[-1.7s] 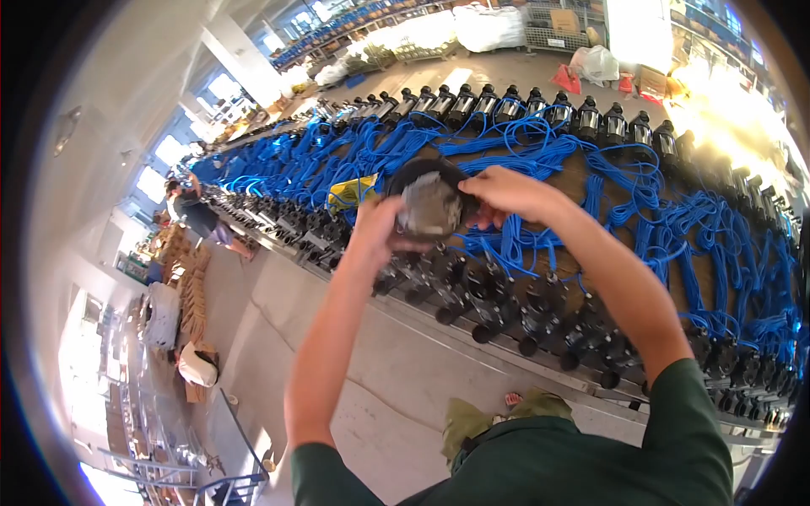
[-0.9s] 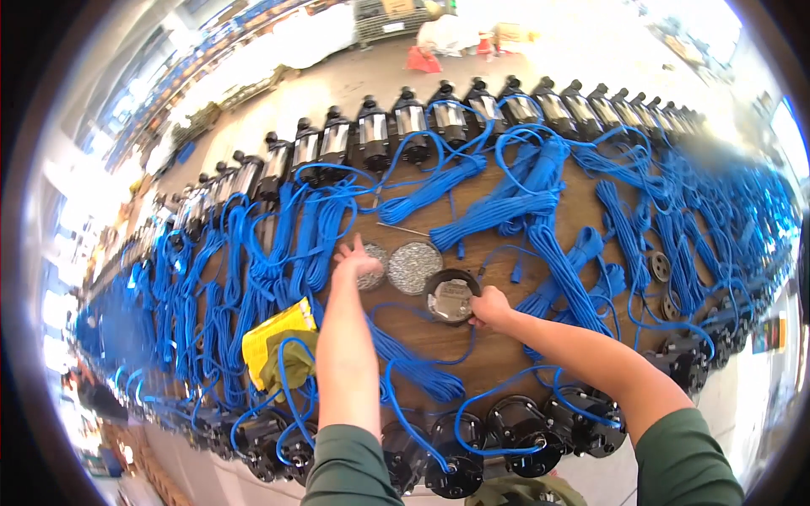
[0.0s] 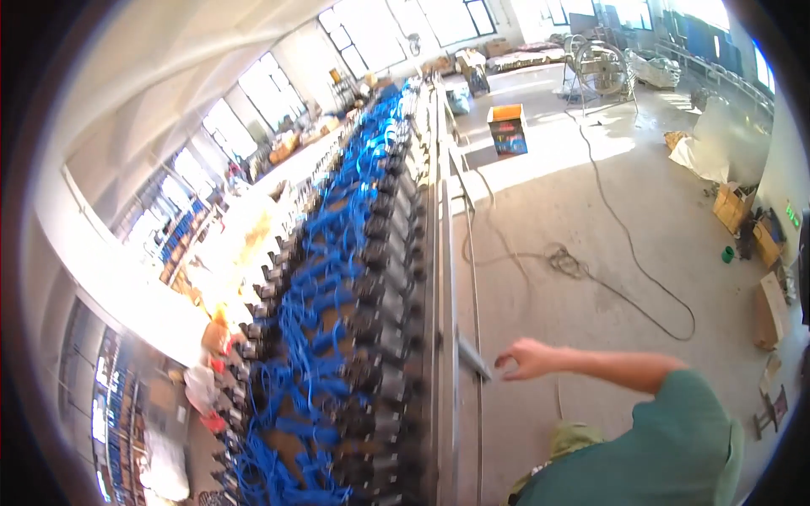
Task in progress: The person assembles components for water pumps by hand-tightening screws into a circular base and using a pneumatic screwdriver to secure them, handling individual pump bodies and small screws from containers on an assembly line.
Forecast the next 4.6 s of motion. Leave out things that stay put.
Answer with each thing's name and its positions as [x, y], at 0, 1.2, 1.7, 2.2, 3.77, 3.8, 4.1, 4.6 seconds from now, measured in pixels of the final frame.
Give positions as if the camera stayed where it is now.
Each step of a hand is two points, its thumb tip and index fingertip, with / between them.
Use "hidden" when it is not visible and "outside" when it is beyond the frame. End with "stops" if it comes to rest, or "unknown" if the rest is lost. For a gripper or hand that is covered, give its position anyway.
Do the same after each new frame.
round pan full of screws: hidden [555, 91] [545, 69] [539, 57] [456, 66] [453, 66] [428, 73] [429, 84]
left hand: outside/[205, 490] [554, 90]/[556, 83] [543, 70]/[544, 61] [539, 58]/[539, 50] [460, 61]/[453, 59] [456, 62]/[449, 59] [434, 71]/[433, 71] [434, 80]/[434, 82]
right hand: [503, 379]/[502, 369] [547, 69]/[542, 65] [547, 72]/[543, 68] [566, 53]/[557, 55] [459, 65]/[461, 65] [454, 65]/[457, 66] [432, 69]/[434, 70] [429, 79]/[430, 79]

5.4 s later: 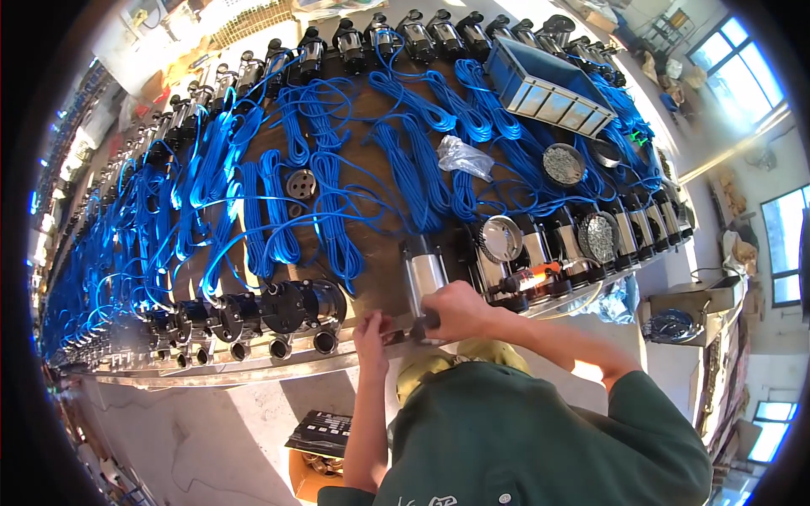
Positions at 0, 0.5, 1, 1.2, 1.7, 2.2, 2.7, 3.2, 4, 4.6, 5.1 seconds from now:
steel and black pump body: [425, 278] [477, 343] [482, 330] [488, 328] stops
black round pump base cover: hidden hidden [450, 246] [449, 246] [452, 314] [494, 330] [486, 331] stops
handful of small silver screws: hidden hidden hidden hidden hidden hidden hidden hidden [550, 165] [555, 175] [479, 239]
left hand: [376, 314]/[382, 312] [386, 321]/[398, 328] [434, 293]/[424, 295] [462, 262]/[445, 246] [469, 343]/[439, 311] [499, 354]/[481, 308] [496, 357]/[481, 314] [495, 357]/[477, 319] [509, 351]/[480, 307] [514, 188]/[526, 204] [478, 218]/[492, 223]
right hand: [430, 330]/[435, 313] [526, 324]/[521, 323] [506, 301]/[504, 306] [539, 311]/[540, 295] [606, 302]/[614, 283] [583, 289]/[585, 275] [569, 290]/[570, 276] [572, 282]/[575, 270] [550, 167]/[547, 160] [556, 180]/[553, 174] [513, 273]/[514, 282]

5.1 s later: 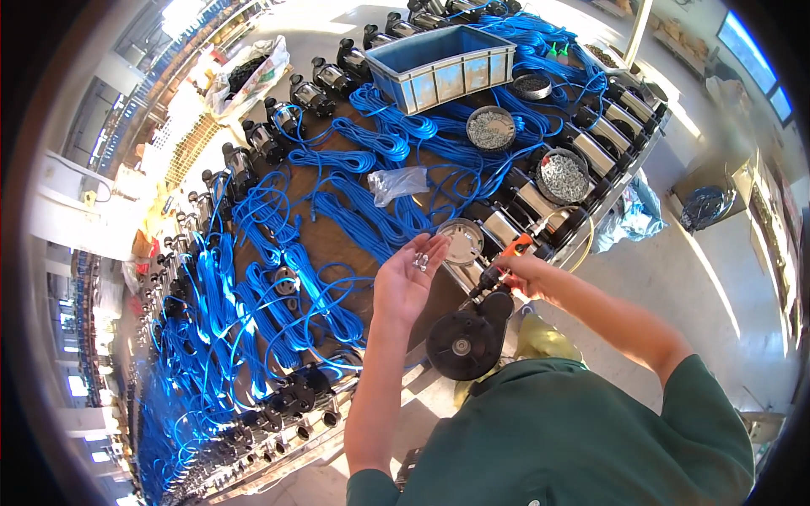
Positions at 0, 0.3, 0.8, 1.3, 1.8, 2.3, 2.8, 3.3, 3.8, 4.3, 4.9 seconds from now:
orange pneumatic screwdriver: [506, 259] [509, 250] [581, 231] [582, 269] [549, 281] [502, 268] [496, 266] [490, 270] [487, 260] [492, 247] [493, 244]
handful of small silver screws: [420, 262] [406, 282] [456, 348] [452, 363] [439, 372] [429, 378] [428, 379] [426, 380] [424, 382] hidden hidden
left hand: [408, 244]/[426, 240] [393, 260]/[407, 257] [445, 314]/[455, 307] [442, 329]/[456, 327] [433, 317]/[450, 325] [448, 360]/[436, 365] [457, 357]/[451, 363] [456, 358]/[452, 366] [430, 359]/[423, 364] [456, 309]/[454, 304] [456, 308]/[455, 306]
right hand: [495, 262]/[501, 269] [490, 242]/[497, 254] [561, 227]/[551, 194] [553, 273]/[531, 236] [496, 296]/[483, 260] [455, 291]/[449, 263] [455, 290]/[450, 268] [447, 300]/[441, 281] [450, 292]/[446, 283] [455, 282]/[445, 258] [455, 275]/[446, 251]

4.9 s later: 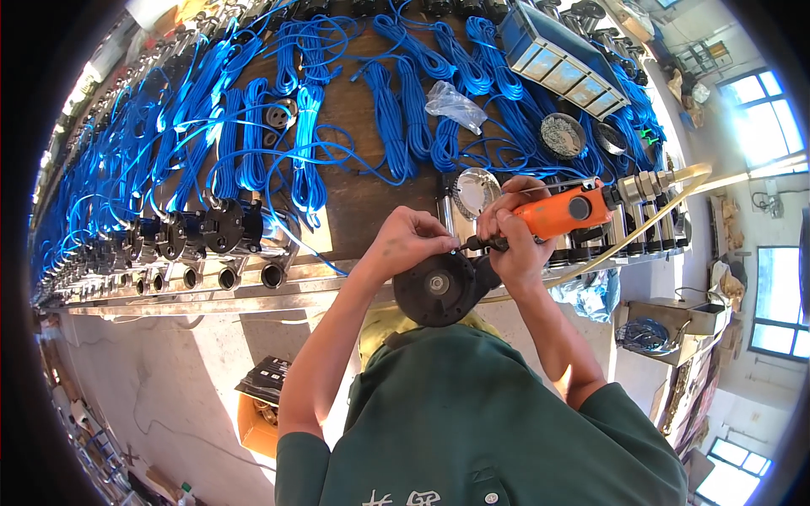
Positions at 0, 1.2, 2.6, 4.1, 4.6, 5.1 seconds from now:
orange pneumatic screwdriver: [553, 214] [525, 237] [546, 295] [524, 319] [501, 331] [502, 327]
left hand: [453, 246]/[451, 243] [410, 293]/[399, 304] [381, 310]/[400, 304] [437, 327]/[431, 312] [375, 228]/[366, 225] [353, 228]/[359, 232]
right hand: [503, 212]/[510, 186] [465, 235]/[474, 212] [486, 298]/[485, 246] [467, 321]/[472, 285] [443, 323]/[449, 311] [441, 321]/[443, 307]

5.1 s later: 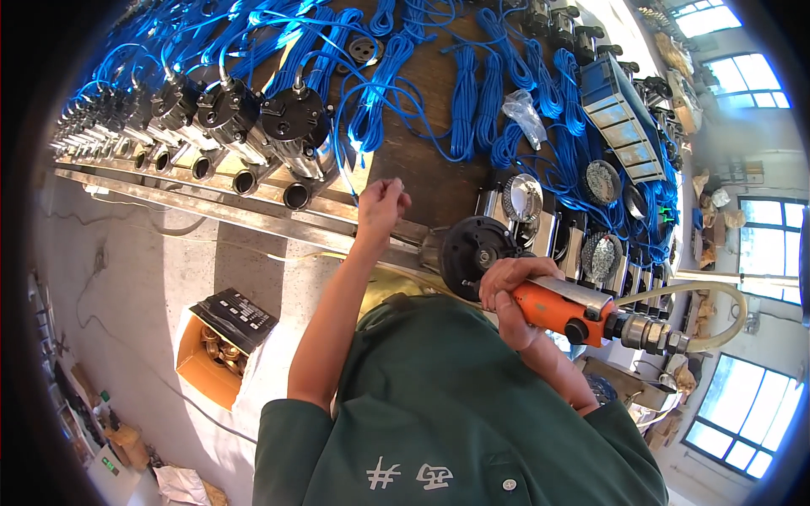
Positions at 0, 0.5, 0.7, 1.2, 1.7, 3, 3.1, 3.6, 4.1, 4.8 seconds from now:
orange pneumatic screwdriver: [557, 310] [616, 289] [625, 284] [628, 283] [614, 255] [623, 262] [621, 262] [605, 268] [622, 270] [605, 335]
left hand: [400, 181]/[403, 188] [443, 239]/[451, 237] [452, 237]/[457, 243] [474, 229]/[472, 234] [490, 206]/[485, 226] [448, 216]/[462, 225] [453, 218]/[466, 227] [497, 199]/[497, 213] [508, 207]/[510, 214] [522, 301]/[523, 290]
right hand: [497, 290]/[508, 276] [566, 268]/[589, 232] [577, 270]/[594, 229] [586, 265]/[603, 227] [569, 228]/[585, 199] [581, 239]/[597, 205] [580, 239]/[598, 206] [576, 241]/[589, 230] [605, 242]/[613, 228] [586, 314]/[601, 302]

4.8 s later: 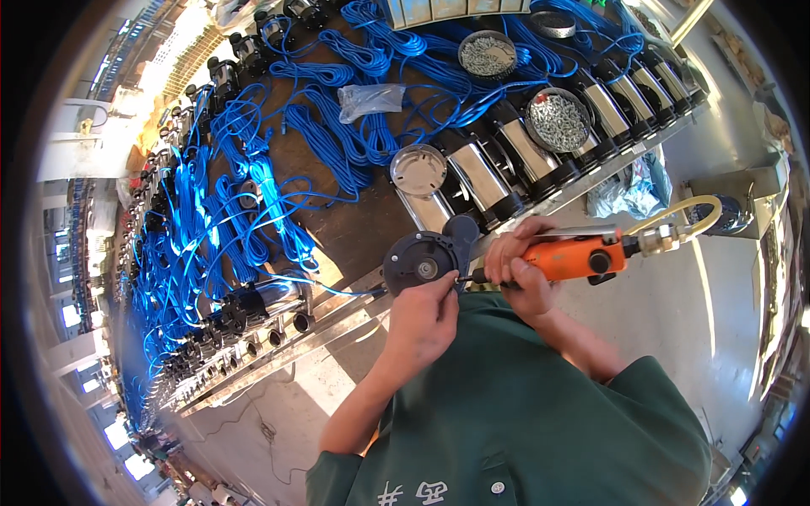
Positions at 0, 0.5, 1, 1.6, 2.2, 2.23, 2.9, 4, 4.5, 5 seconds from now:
orange pneumatic screwdriver: [563, 259] [548, 270] [540, 280] [613, 235] [625, 232] [625, 232] [548, 230] [506, 239] [502, 258] [482, 292]
left hand: [450, 290]/[453, 273] [368, 286]/[377, 271] [362, 271]/[375, 273] [430, 244]/[437, 243] [436, 215]/[453, 228] [438, 215]/[454, 229] [397, 219]/[405, 207] [366, 282]/[380, 280] [392, 296]/[403, 297] [419, 304]/[410, 285]
right hand: [510, 260]/[523, 228] [491, 270]/[498, 247] [481, 280]/[486, 256] [559, 232]/[568, 184] [591, 230]/[594, 184] [592, 230]/[595, 184] [494, 233]/[493, 224] [433, 256]/[438, 204] [444, 277]/[443, 235] [427, 298]/[427, 279]

